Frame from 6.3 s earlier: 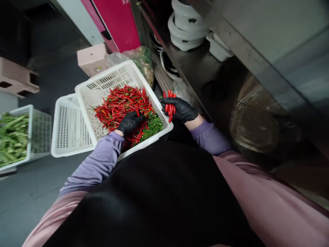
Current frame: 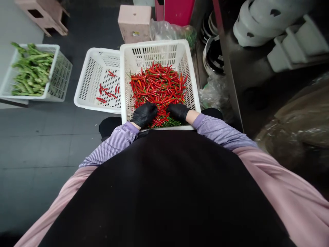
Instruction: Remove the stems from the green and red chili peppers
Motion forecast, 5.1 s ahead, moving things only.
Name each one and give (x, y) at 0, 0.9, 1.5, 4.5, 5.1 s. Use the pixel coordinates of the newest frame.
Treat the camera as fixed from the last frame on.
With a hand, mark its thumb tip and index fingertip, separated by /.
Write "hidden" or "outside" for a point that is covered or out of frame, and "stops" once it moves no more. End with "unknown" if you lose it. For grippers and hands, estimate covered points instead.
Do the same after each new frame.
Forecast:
handful of red chili peppers: (168, 109) (171, 109) (171, 111) (190, 103) (176, 106)
left hand: (156, 109)/(156, 110) (172, 107)/(165, 115) (159, 110)/(159, 112) (169, 115)/(167, 115) (168, 111)/(165, 113)
right hand: (172, 113)/(168, 113) (164, 115)/(170, 113) (174, 115)/(171, 116) (186, 91)/(186, 96) (168, 101)/(173, 104)

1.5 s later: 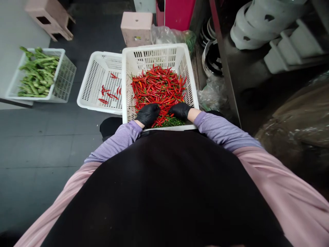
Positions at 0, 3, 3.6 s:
handful of red chili peppers: (171, 112) (189, 103) (176, 106)
left hand: (159, 110)/(159, 112) (169, 115)/(167, 115) (168, 111)/(165, 113)
right hand: (174, 115)/(171, 116) (185, 91)/(186, 97) (168, 101)/(173, 104)

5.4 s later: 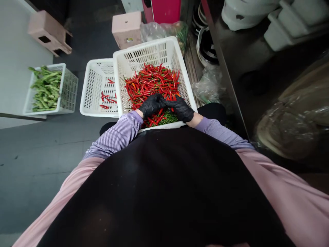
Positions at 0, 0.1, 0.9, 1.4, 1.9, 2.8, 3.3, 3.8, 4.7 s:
handful of red chili peppers: (171, 106) (173, 105) (184, 101) (171, 111) (182, 106) (175, 103) (185, 101) (180, 104) (183, 105)
left hand: (167, 104)/(163, 103) (168, 104)/(165, 103) (162, 110)/(164, 112) (167, 97)/(162, 103) (158, 107)/(158, 107) (164, 108)/(162, 114) (167, 115)/(167, 115) (164, 117)/(166, 117) (164, 109)/(163, 110)

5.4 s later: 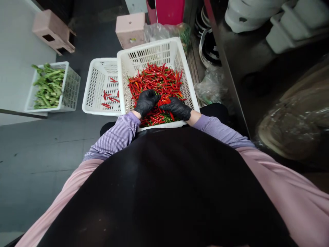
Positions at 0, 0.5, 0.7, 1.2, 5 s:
handful of red chili peppers: (166, 102) (172, 102) (187, 100) (171, 105) (180, 104)
left hand: (164, 91)/(159, 98) (160, 98)/(161, 109) (155, 110)/(155, 105) (163, 107)/(160, 107) (157, 122)/(157, 120)
right hand: (155, 106)/(160, 104) (167, 105)/(168, 101) (180, 87)/(182, 92) (160, 103)/(164, 101) (173, 96)/(176, 95)

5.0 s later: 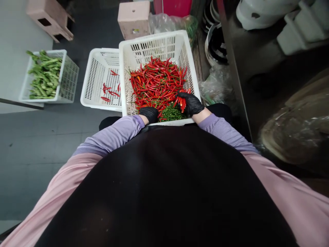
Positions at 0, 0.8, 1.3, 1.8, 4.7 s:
handful of red chili peppers: (181, 102) (177, 100) (168, 90) (106, 98) (106, 98)
left hand: (157, 119)/(157, 117) (167, 104)/(165, 109) (157, 116)/(158, 113) (151, 115)/(154, 115) (160, 108)/(157, 109)
right hand: (175, 93)/(179, 93) (167, 91)/(168, 91) (145, 77)/(146, 77) (106, 59)/(109, 63) (168, 95)/(172, 95)

